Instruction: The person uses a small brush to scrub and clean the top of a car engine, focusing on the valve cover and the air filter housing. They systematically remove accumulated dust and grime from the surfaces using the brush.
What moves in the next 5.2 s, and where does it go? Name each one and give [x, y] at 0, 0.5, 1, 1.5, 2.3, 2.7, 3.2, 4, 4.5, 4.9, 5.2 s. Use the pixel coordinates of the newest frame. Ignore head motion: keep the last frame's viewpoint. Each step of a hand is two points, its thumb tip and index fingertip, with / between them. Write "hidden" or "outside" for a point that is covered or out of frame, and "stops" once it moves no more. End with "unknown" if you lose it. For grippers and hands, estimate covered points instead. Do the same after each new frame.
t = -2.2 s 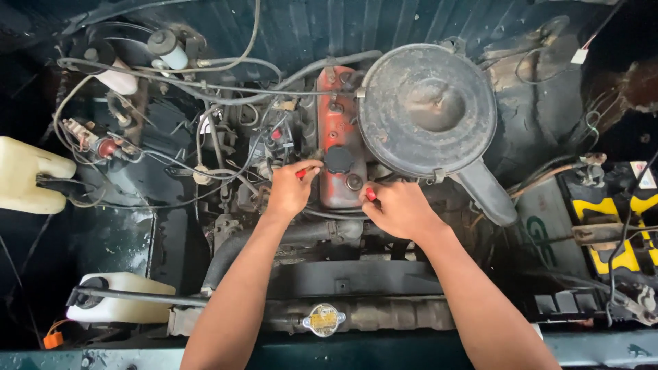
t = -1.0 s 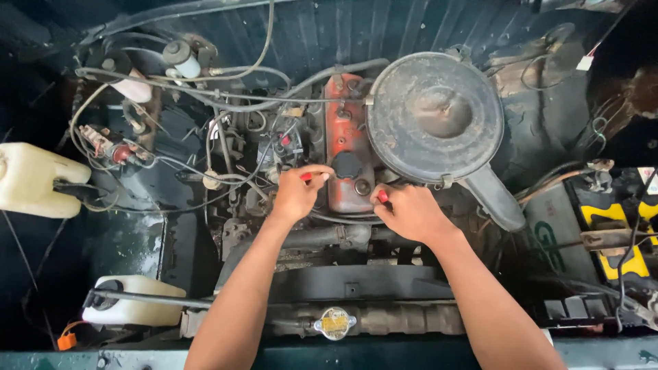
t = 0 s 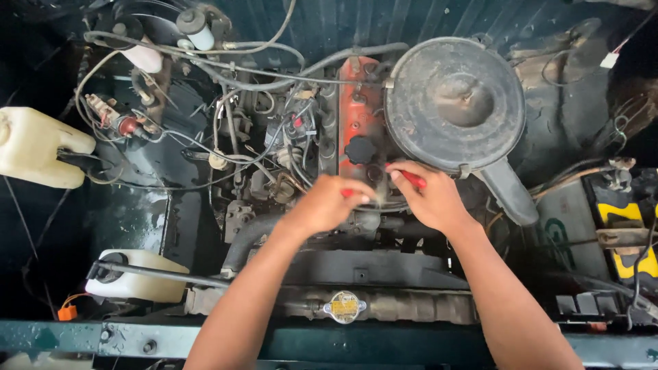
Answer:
round brush with pale bristles and red-tipped handle: [362, 195] [345, 165] [347, 165] [343, 159] [339, 160] [341, 168] [345, 169] [339, 150] [346, 155] [354, 139] [397, 129]
flat red-handled brush with black bristles: [399, 173] [409, 186] [406, 187] [400, 183] [397, 169] [365, 134] [391, 155] [406, 171] [389, 176] [485, 143] [441, 165]
left hand: [369, 205]/[378, 202] [352, 168]/[357, 161] [352, 167]/[358, 162] [350, 161]/[352, 154] [344, 164]/[347, 155] [346, 173]/[349, 164] [347, 173]/[351, 163] [340, 156]/[347, 148] [349, 160]/[355, 154] [362, 148]/[373, 143] [406, 133]/[412, 124]
right hand: [397, 176]/[390, 173] [399, 181]/[396, 187] [399, 186]/[395, 184] [398, 183]/[390, 187] [393, 170]/[385, 161] [358, 141]/[361, 127] [392, 163]/[385, 153] [409, 176]/[395, 166] [387, 162]/[372, 185] [480, 132]/[480, 141] [433, 156]/[437, 164]

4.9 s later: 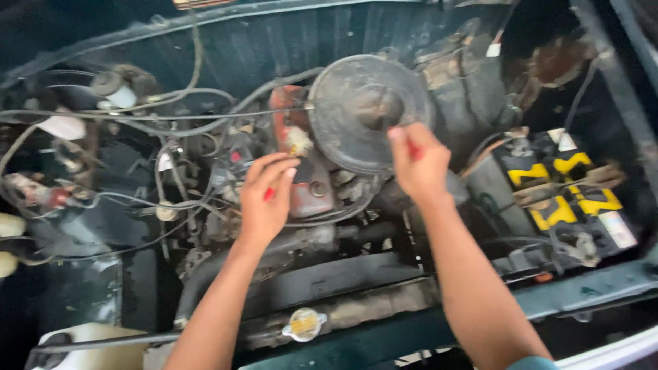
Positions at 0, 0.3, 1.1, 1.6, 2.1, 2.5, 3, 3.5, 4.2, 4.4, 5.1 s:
round brush with pale bristles and red-tipped handle: [285, 163] [321, 146] [351, 158] [348, 156] [351, 158] [356, 161] [351, 157] [346, 152] [336, 154] [340, 157] [341, 157]
flat red-handled brush with black bristles: [405, 142] [372, 169] [422, 139] [407, 149] [401, 151] [410, 144] [411, 145] [392, 158] [397, 121] [390, 89] [392, 89]
left hand: [294, 170]/[303, 163] [330, 148]/[333, 139] [356, 161]/[363, 153] [354, 160]/[360, 151] [355, 162]/[364, 152] [361, 164]/[369, 155] [358, 163]/[362, 153] [355, 156]/[358, 143] [345, 161]/[345, 147] stops
right hand: [398, 133]/[401, 141] [362, 163]/[370, 170] [420, 125]/[409, 141] [398, 136]/[400, 153] [391, 134]/[385, 148] [410, 128]/[396, 146] [406, 131]/[396, 145] [391, 141]/[378, 160] [389, 110]/[389, 129] [378, 77]/[380, 96] [387, 78]/[378, 97]

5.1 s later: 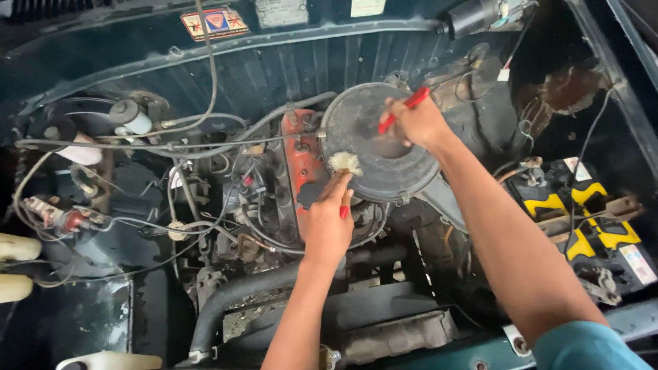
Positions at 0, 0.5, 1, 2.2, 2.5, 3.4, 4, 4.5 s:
round brush with pale bristles and red-tipped handle: [344, 185] [346, 185] [345, 185] [338, 180] [334, 176] [323, 171] [332, 176] [339, 178]
flat red-handled brush with black bristles: [396, 116] [407, 127] [380, 117] [374, 112] [384, 96] [345, 87] [423, 69] [437, 89]
left hand: [353, 192]/[351, 173] [353, 190]/[352, 172] [353, 190]/[351, 173] [347, 186]/[343, 166] [342, 185]/[337, 162] [332, 180]/[327, 157] [340, 184]/[336, 160] [346, 188]/[343, 163]
right hand: [391, 106]/[382, 124] [399, 126]/[401, 142] [370, 115]/[370, 137] [369, 102]/[362, 117] [382, 93]/[366, 95] [340, 74]/[338, 97] [423, 65]/[432, 76] [429, 88]/[429, 107]

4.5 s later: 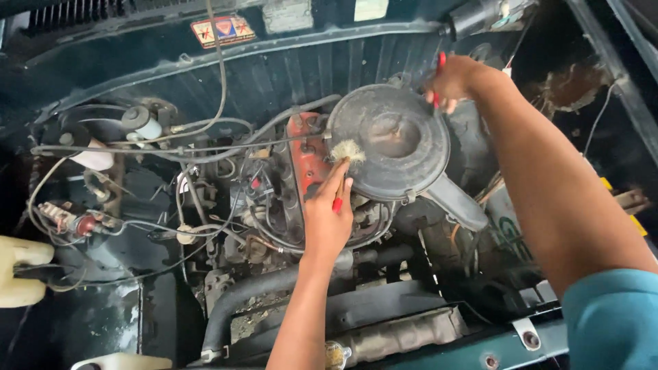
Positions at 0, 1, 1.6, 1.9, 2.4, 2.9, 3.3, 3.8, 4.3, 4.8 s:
round brush with pale bristles and red-tipped handle: [342, 176] [359, 183] [358, 183] [357, 184] [356, 184] [339, 178] [340, 180] [338, 180] [352, 186] [381, 205]
flat red-handled brush with black bristles: [438, 87] [454, 103] [445, 177] [468, 158] [450, 188] [440, 185] [411, 179] [460, 159] [454, 163] [440, 162]
left hand: [350, 185]/[346, 160] [366, 191]/[366, 171] [366, 193]/[367, 175] [364, 192]/[366, 174] [363, 193]/[365, 174] [343, 183]/[345, 164] [350, 185]/[349, 168] [339, 192]/[343, 170] [352, 194]/[363, 179] [381, 207]/[391, 196]
right hand: [429, 87]/[430, 106] [444, 110]/[444, 121] [439, 173]/[428, 182] [465, 151]/[453, 159] [446, 179]/[435, 191] [431, 180]/[425, 179] [403, 179]/[396, 175] [453, 157]/[445, 171] [440, 166]/[437, 168] [427, 159]/[426, 155]

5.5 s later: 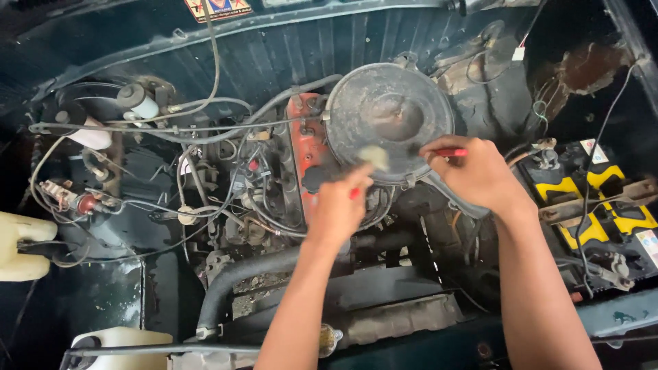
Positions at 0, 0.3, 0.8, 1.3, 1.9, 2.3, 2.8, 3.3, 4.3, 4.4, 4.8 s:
round brush with pale bristles and red-tipped handle: [364, 175] [332, 161] [331, 161] [334, 162] stops
flat red-handled brush with black bristles: [434, 153] [407, 165] [379, 101] [378, 108] [400, 141] [389, 69] [338, 75] [366, 72] [386, 128] [393, 136] [397, 173]
left hand: [362, 189]/[374, 171] [335, 165]/[336, 145] [339, 167]/[336, 146] [341, 168]/[338, 148] [343, 169]/[340, 150] [341, 174]/[339, 149] [343, 173]/[342, 150] stops
right hand: [428, 159]/[421, 152] [408, 180]/[395, 170] [370, 108]/[361, 105] [368, 112]/[359, 123] [393, 142]/[382, 150] [385, 66]/[379, 77] [348, 79]/[334, 98] [371, 65]/[381, 83] [379, 132]/[372, 143] [389, 137]/[381, 150] [395, 178]/[381, 180]

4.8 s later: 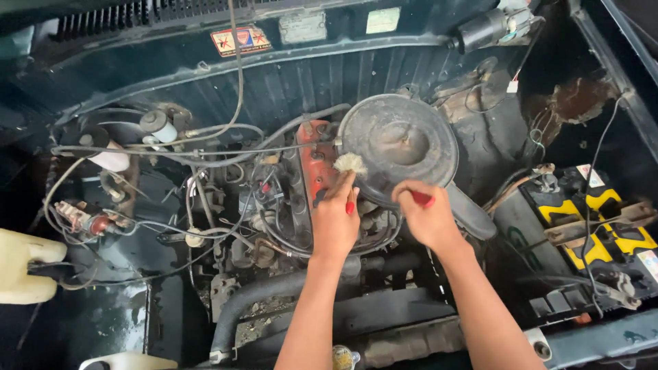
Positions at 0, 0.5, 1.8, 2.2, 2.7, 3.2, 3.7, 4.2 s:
round brush with pale bristles and red-tipped handle: [350, 183] [381, 198] [370, 192] [387, 203] [372, 196] [364, 194] [369, 197] [378, 198]
flat red-handled brush with black bristles: [407, 193] [416, 190] [423, 192] [418, 192] [404, 203] [403, 203] [417, 198] [413, 198]
left hand: [358, 192]/[354, 172] [386, 208]/[393, 192] [376, 204]/[382, 185] [395, 214]/[402, 198] [379, 207]/[383, 189] [374, 203]/[379, 185] [376, 209]/[380, 193] [387, 211]/[394, 193]
right hand: [405, 198]/[391, 200] [412, 193]/[406, 194] [420, 192]/[414, 198] [416, 191]/[409, 198] [397, 200]/[393, 207] [398, 200]/[393, 208] [410, 195]/[406, 202] [405, 195]/[403, 203]

